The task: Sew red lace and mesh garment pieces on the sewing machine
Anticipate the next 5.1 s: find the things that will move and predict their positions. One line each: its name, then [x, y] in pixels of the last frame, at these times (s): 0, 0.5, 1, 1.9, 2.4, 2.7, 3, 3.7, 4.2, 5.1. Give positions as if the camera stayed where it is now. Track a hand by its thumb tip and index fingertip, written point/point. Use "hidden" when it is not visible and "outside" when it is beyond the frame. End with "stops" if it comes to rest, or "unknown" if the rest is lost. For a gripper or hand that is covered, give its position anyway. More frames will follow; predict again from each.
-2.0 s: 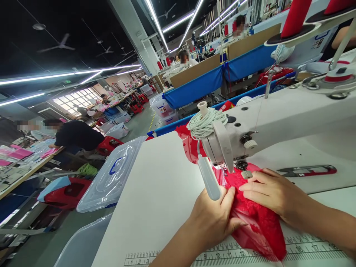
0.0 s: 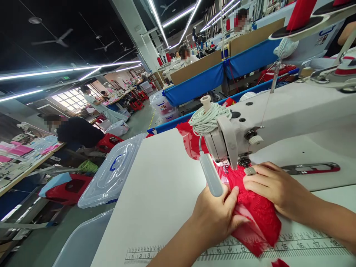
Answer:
red lace and mesh piece: [253, 208] [255, 209] [251, 202] [246, 187] [248, 187] [245, 182] [246, 184] [243, 194] [245, 203] [246, 204]
left hand: [255, 223]/[238, 187] [262, 235]/[234, 202] [236, 213]/[239, 220] [234, 207]/[232, 202] [237, 189]/[234, 199] [238, 189]/[231, 193] unknown
right hand: [259, 182]/[248, 193] [261, 194]/[251, 202] [264, 196]/[253, 203] [270, 197]/[253, 191] [265, 197]/[248, 186] [260, 185]/[248, 180] [258, 183]/[249, 179] [268, 190]/[255, 200] [268, 193]/[247, 195] [274, 200]/[249, 194]

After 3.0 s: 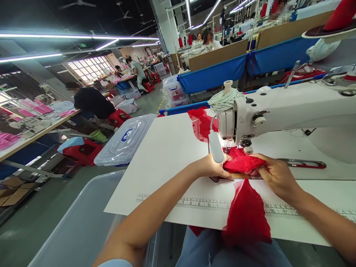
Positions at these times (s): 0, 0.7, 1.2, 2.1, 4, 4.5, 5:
red lace and mesh piece: [241, 162] [236, 171] [235, 177] [236, 177] [245, 156] [255, 160] [242, 174]
right hand: [251, 161]/[243, 160] [257, 171]/[244, 176] [256, 174]/[239, 172] [260, 180]/[240, 173] unknown

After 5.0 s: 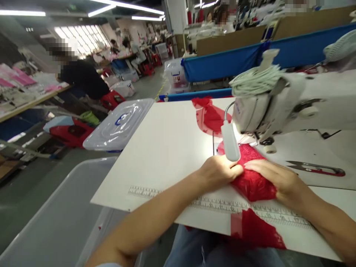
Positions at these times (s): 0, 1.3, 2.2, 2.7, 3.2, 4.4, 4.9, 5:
red lace and mesh piece: [251, 174] [249, 174] [248, 172] [248, 173] [249, 173] [246, 168] [247, 166] [244, 166]
left hand: [234, 165]/[231, 172] [264, 198]/[241, 171] [252, 191]/[239, 163] [257, 192]/[239, 160] [260, 199]/[238, 162] [259, 195]/[241, 163] [257, 194]/[238, 161] [255, 193]/[237, 161]
right hand: [260, 173]/[246, 168] [262, 172]/[247, 167] [261, 168]/[249, 166] [263, 168]/[246, 165] [267, 165]/[251, 169] [269, 173]/[255, 176] unknown

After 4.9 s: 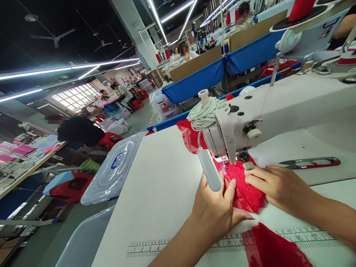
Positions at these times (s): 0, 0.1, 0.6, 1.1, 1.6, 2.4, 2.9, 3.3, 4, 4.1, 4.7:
red lace and mesh piece: [241, 185] [240, 185] [238, 181] [236, 173] [238, 173] [236, 170] [239, 177] [238, 179] [237, 179] [238, 179] [236, 176]
left hand: [261, 220]/[233, 181] [259, 219]/[231, 181] [236, 204]/[230, 200] [219, 182]/[231, 179] [229, 182]/[228, 193] unknown

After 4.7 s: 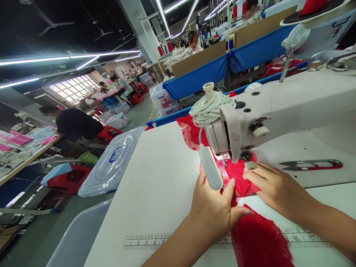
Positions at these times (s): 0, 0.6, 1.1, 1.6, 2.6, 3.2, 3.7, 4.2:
red lace and mesh piece: [236, 174] [233, 171] [232, 170] [229, 167] [228, 165] [220, 164] stops
red lace and mesh piece: [260, 240] [260, 240] [260, 240] [260, 240] [252, 226] stops
left hand: [253, 210]/[232, 179] [274, 236]/[236, 184] [265, 220]/[233, 179] [264, 219]/[232, 173] [267, 221]/[232, 174] [267, 218]/[235, 175] [269, 219]/[236, 178] [261, 211]/[234, 173]
right hand: [263, 182]/[244, 184] [254, 181]/[242, 186] [257, 180]/[242, 185] [257, 179]/[238, 178] [251, 185]/[234, 181] [260, 189]/[232, 177] [259, 188]/[232, 178] [255, 182]/[231, 174]

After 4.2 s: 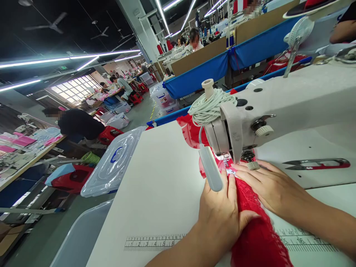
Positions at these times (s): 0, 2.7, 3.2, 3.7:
red lace and mesh piece: [222, 163] [207, 157] stops
red lace and mesh piece: [257, 229] [266, 238] stops
left hand: [265, 212]/[236, 173] outside outside outside
right hand: [257, 182]/[233, 174] outside outside unknown

